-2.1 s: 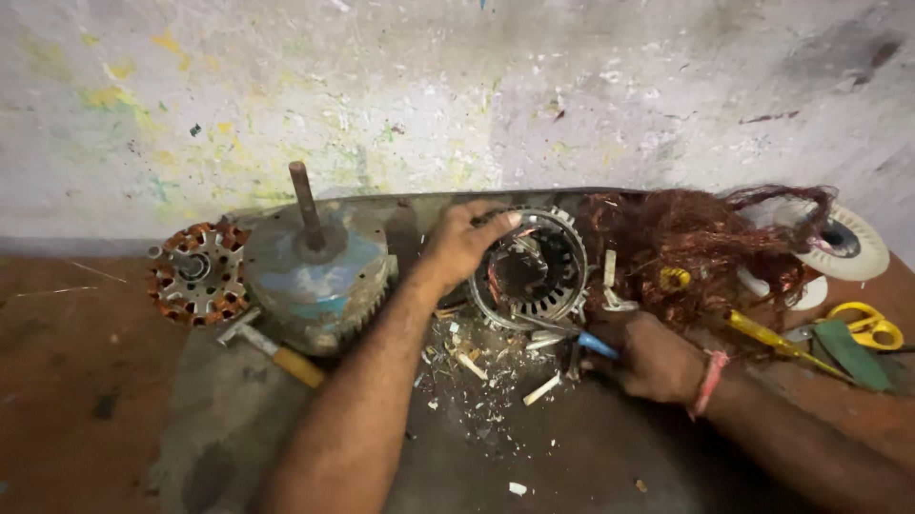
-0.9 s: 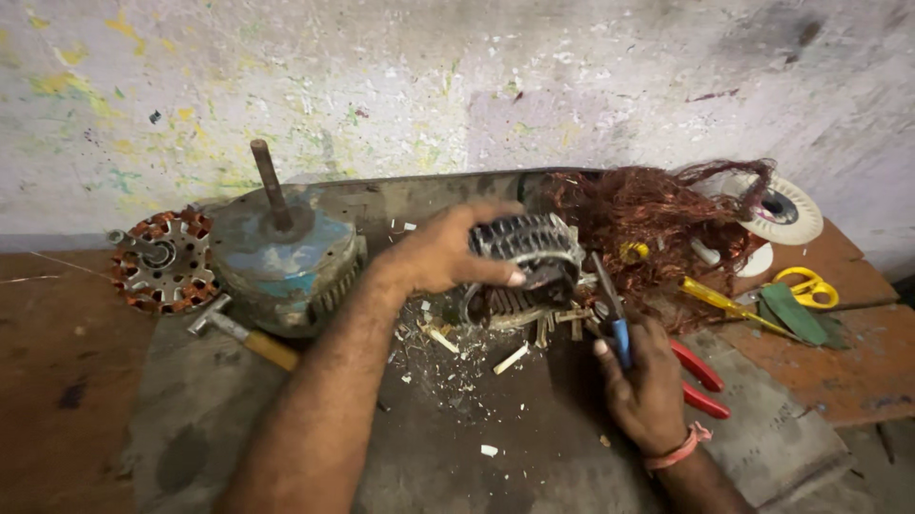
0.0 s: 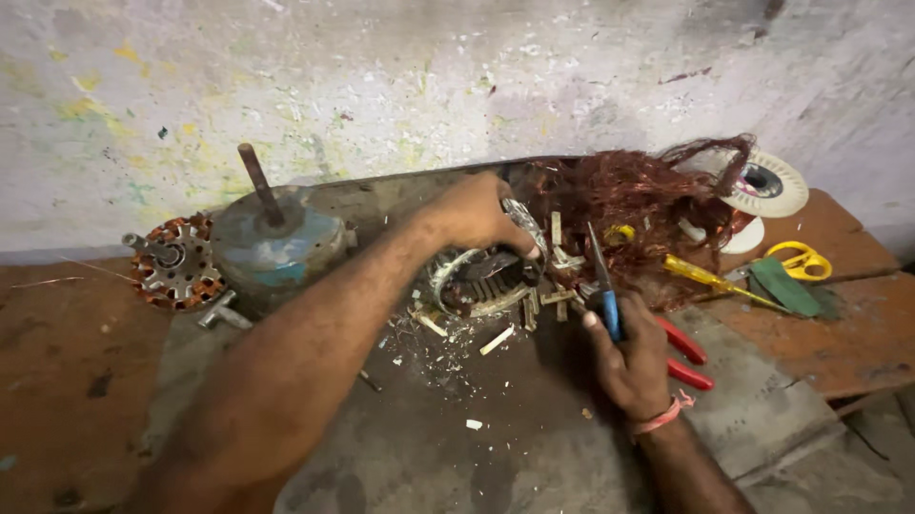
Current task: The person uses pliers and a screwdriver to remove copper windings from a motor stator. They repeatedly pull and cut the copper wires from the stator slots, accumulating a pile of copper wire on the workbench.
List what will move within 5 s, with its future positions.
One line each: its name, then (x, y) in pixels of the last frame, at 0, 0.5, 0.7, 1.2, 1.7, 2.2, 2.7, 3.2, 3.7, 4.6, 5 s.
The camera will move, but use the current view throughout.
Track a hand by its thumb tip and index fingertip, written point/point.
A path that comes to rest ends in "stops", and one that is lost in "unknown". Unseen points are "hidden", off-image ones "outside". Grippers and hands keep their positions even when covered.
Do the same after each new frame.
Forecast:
ring-shaped metal motor stator: (490, 261) (489, 240) (478, 239) (470, 236) (469, 237) (466, 234) (461, 233) stops
blue-handled long-nose pliers: (608, 296) (600, 292) (603, 291) (586, 302) stops
yellow-handled screwdriver: (715, 283) (715, 283) (715, 283) (715, 283) (715, 283) (700, 277) (594, 284) (583, 324) (551, 346) (586, 298) (532, 342)
left hand: (532, 251)/(506, 196) (482, 239)/(474, 189) (454, 236)/(454, 191) (455, 235)/(455, 195) (451, 237)/(451, 197) (448, 224)/(442, 192) (443, 220)/(439, 192) (449, 222)/(437, 190) (448, 219)/(440, 190) (434, 194)/(430, 178) (434, 201)/(435, 183)
right hand: (591, 317)/(599, 307) (589, 309)/(609, 293) (593, 315)/(617, 292) (543, 349)/(551, 323) (591, 343)/(599, 315) (706, 288)/(713, 273) (565, 288)/(573, 271) (514, 291)/(520, 284) (503, 305)/(508, 297) (521, 266)/(526, 274) (490, 284)/(504, 293)

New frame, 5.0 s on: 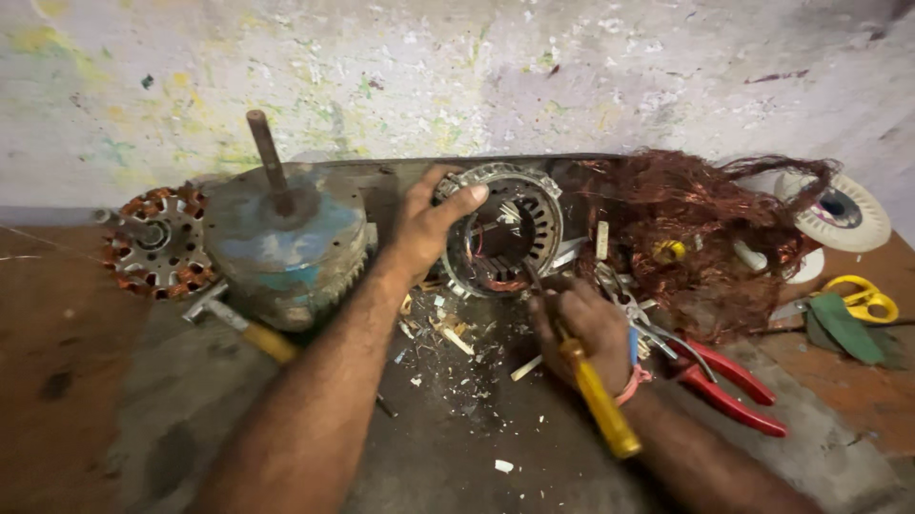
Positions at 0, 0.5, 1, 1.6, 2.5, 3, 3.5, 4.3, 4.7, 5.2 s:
ring-shaped metal motor stator: (499, 230) (495, 228) (496, 226) (532, 255) (505, 242) stops
blue-handled long-nose pliers: (636, 324) (636, 324) (636, 324) (636, 324) (627, 341) (680, 349) (634, 309) (610, 280) (607, 278) (600, 278)
yellow-handled screwdriver: (583, 374) (605, 364) (799, 295) (667, 328) (658, 364) stops
left hand: (478, 196)/(469, 171) (474, 192)/(458, 165) (476, 190)/(438, 163) (527, 256)/(515, 205) (497, 221)/(475, 181) (494, 210)/(448, 171) (493, 214)/(459, 177) (486, 218)/(464, 182) (489, 216)/(458, 176) (487, 219)/(469, 180)
right hand: (533, 300)/(548, 311) (542, 290)/(547, 288) (684, 267)/(664, 275) (648, 353)/(677, 342) (641, 398)/(644, 380) (695, 382)/(687, 368) (659, 361)/(654, 323) (650, 318)/(630, 269) (646, 314)/(626, 270) (631, 314)/(624, 276)

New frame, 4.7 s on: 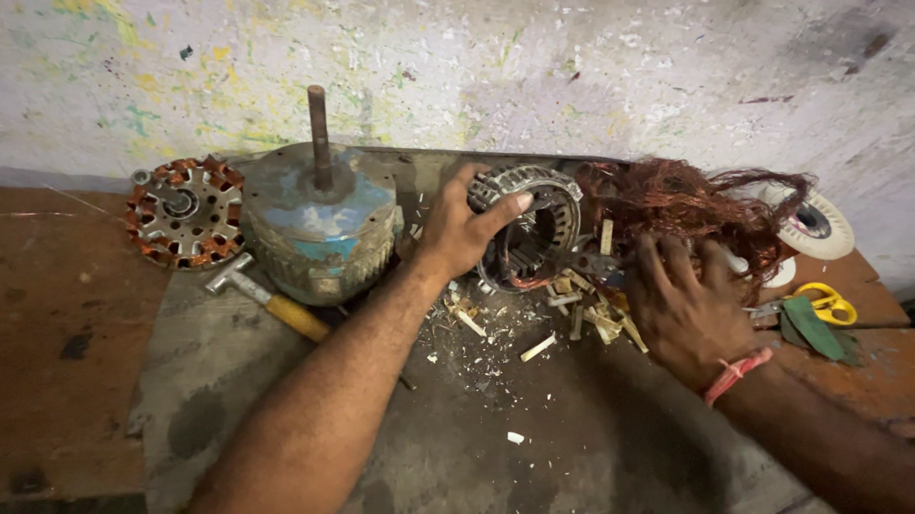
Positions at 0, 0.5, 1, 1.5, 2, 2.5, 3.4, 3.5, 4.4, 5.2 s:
ring-shaped metal motor stator: (525, 228) (526, 228) (527, 228) (528, 234) (534, 233) (544, 236) (555, 242) (555, 243) (561, 246) (528, 234)
blue-handled long-nose pliers: (616, 270) (611, 269) (606, 286) (601, 273) (587, 287) (590, 296) (582, 297) (579, 300) (579, 294) (641, 347)
left hand: (521, 204)/(482, 169) (521, 206)/(494, 173) (520, 199)/(480, 166) (524, 210)/(494, 176) (533, 216)/(502, 169) (545, 232)/(520, 183) (562, 247)/(532, 195) (563, 246)/(533, 193) (565, 256)/(537, 204) (526, 213)/(495, 170)
right hand: (650, 303)/(633, 264) (637, 302)/(631, 269) (607, 301)/(625, 312) (641, 309)/(639, 284) (602, 325)/(621, 334) (612, 332)/(625, 316) (582, 310)/(577, 323) (577, 324)/(574, 330) (568, 332)/(589, 331) (651, 376)/(662, 331)

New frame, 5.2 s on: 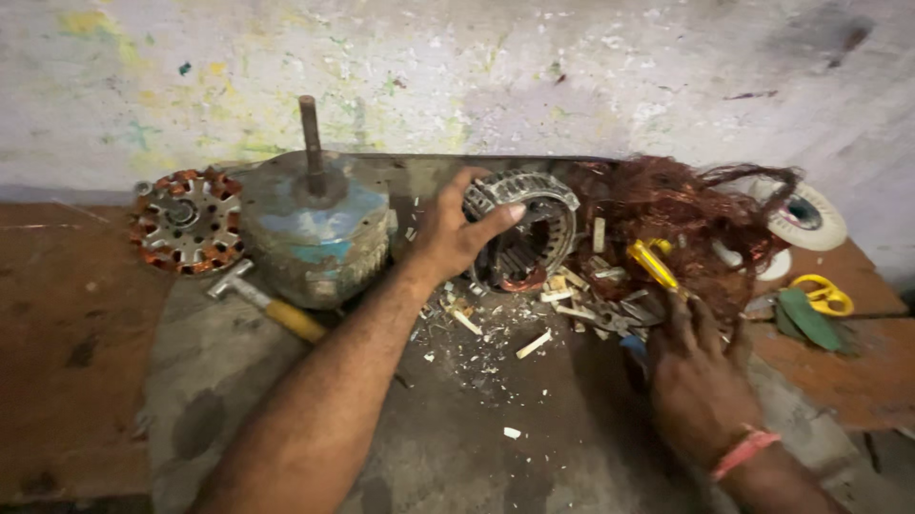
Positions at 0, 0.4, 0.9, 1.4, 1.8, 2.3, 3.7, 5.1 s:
blue-handled long-nose pliers: (626, 336) (646, 318) stops
yellow-handled screwdriver: (666, 280) (685, 276) (765, 248) (731, 307) (737, 294) (799, 290) (794, 291) (758, 311)
left hand: (515, 211)/(486, 171) (506, 202)/(482, 167) (494, 202)/(497, 168) (501, 220)/(498, 183) (517, 240)/(501, 197) (508, 220)/(494, 178) (512, 225)/(502, 186) (510, 211)/(493, 176)
right hand: (648, 367)/(658, 323) (677, 294)/(693, 283) (709, 297)/(716, 279) (563, 360)/(576, 353) (594, 348)/(586, 329) (622, 332)/(611, 316) (583, 351)/(606, 337) (573, 330)/(584, 321)

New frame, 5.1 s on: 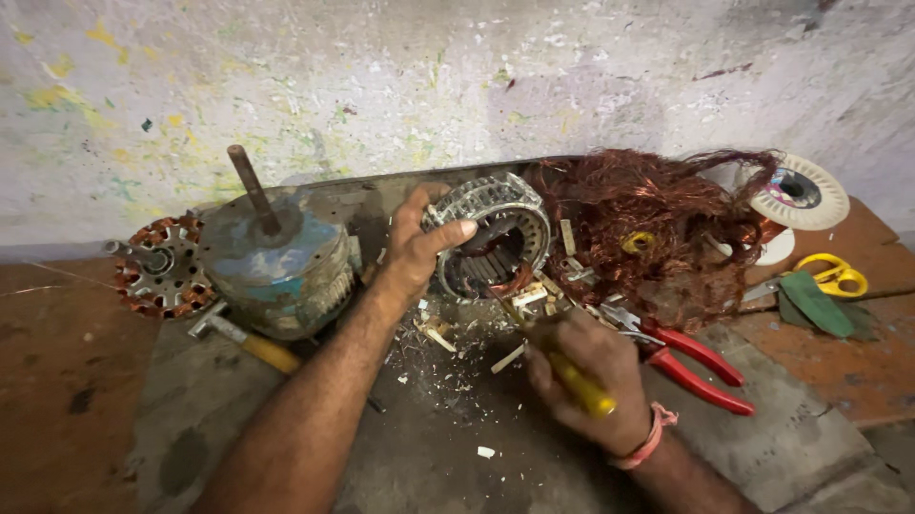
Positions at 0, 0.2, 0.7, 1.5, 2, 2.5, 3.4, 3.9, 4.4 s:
ring-shaped metal motor stator: (488, 237) (486, 237) (488, 247) (492, 280) (509, 255) (512, 259) (512, 263) (511, 263) (504, 258)
yellow-handled screwdriver: (562, 367) (552, 389) (585, 402) (594, 394) (648, 374) (624, 375) (573, 393) (573, 382) (557, 374)
left hand: (461, 230)/(451, 193) (462, 233)/(452, 195) (479, 253)/(464, 210) (504, 348)/(497, 278) (491, 255)/(472, 202) (510, 277)/(487, 200) (524, 283)/(502, 204) (523, 284)/(500, 205) (511, 267)/(490, 194)
right hand: (530, 348)/(539, 339) (526, 372)/(520, 351) (569, 360)/(570, 353) (552, 346)/(560, 315) (620, 330)/(631, 308) (667, 384)/(670, 375) (622, 418)/(622, 397) (622, 416)/(622, 398) (607, 392)/(603, 366)

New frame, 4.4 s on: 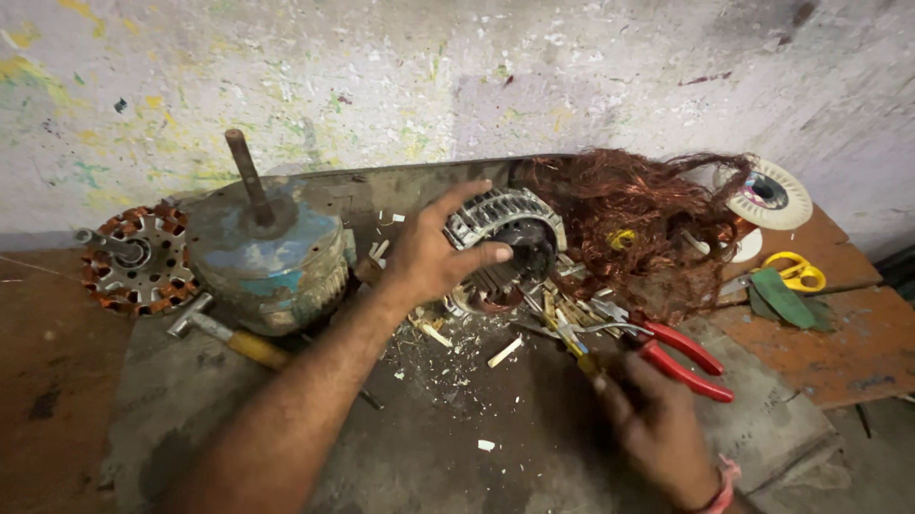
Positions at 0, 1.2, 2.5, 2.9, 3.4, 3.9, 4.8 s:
blue-handled long-nose pliers: (579, 338) (579, 338) (572, 352) (604, 327) (560, 311) (541, 297) (552, 304)
yellow-handled screwdriver: (586, 361) (613, 371) (681, 297) stops
left hand: (512, 259)/(488, 186) (495, 243)/(470, 183) (496, 246)/(473, 185) (498, 244)/(473, 180) (501, 248)/(476, 182) (500, 248)/(477, 182) (498, 241)/(473, 180)
right hand: (602, 382)/(598, 357) (627, 387)/(628, 362) (594, 371)/(596, 339) (613, 356)/(634, 352) (618, 324)/(611, 276) (612, 324)/(591, 270) (601, 323)/(589, 271)

